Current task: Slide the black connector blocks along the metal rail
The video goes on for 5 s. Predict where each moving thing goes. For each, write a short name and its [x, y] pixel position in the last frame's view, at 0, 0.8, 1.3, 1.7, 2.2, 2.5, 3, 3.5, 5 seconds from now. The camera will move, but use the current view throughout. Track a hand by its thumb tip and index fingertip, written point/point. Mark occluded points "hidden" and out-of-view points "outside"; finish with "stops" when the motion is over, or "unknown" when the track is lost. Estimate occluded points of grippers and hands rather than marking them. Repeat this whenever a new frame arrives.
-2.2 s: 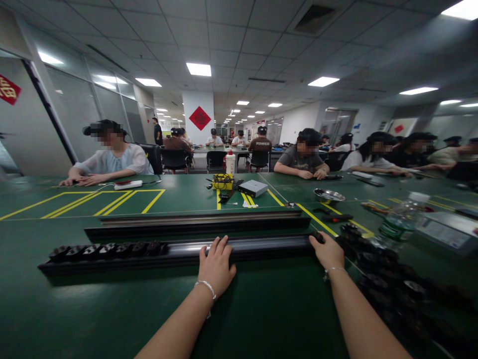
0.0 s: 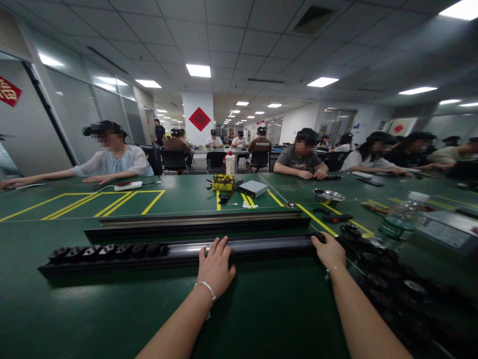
black connector block: [320, 238] [321, 238] [321, 238] [322, 238] [323, 238] [323, 238] [325, 238] [326, 238] [332, 239]
right hand: [314, 236]/[316, 235] [314, 236]/[318, 234] [315, 237]/[318, 234] [315, 236]/[318, 234] [316, 236]/[320, 234] [317, 236]/[320, 234] [318, 236]/[320, 234] [319, 236]/[322, 234] [325, 237]/[331, 235]

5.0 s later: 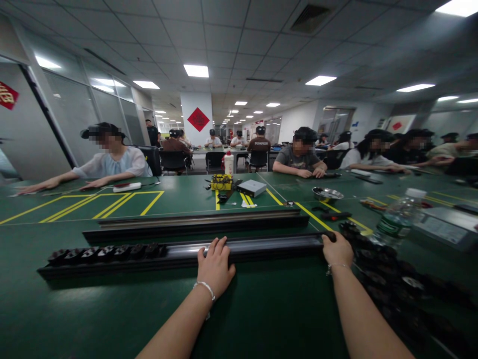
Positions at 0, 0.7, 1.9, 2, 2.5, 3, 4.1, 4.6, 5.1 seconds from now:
black connector block: [331, 237] [335, 237] [345, 240] [343, 241] [341, 240] hidden hidden hidden hidden
left hand: [231, 264]/[229, 253] [231, 265]/[230, 254] [228, 266]/[228, 255] [228, 266]/[228, 255] [229, 267]/[231, 252] [229, 262]/[230, 247] [170, 270]/[165, 250] [166, 271]/[165, 252] [166, 272]/[167, 252]
right hand: [324, 235]/[330, 233] [330, 237]/[335, 234] [342, 246]/[348, 239] [340, 247]/[346, 240] [339, 251]/[334, 247] [296, 237]/[292, 230] [243, 254]/[241, 247] stops

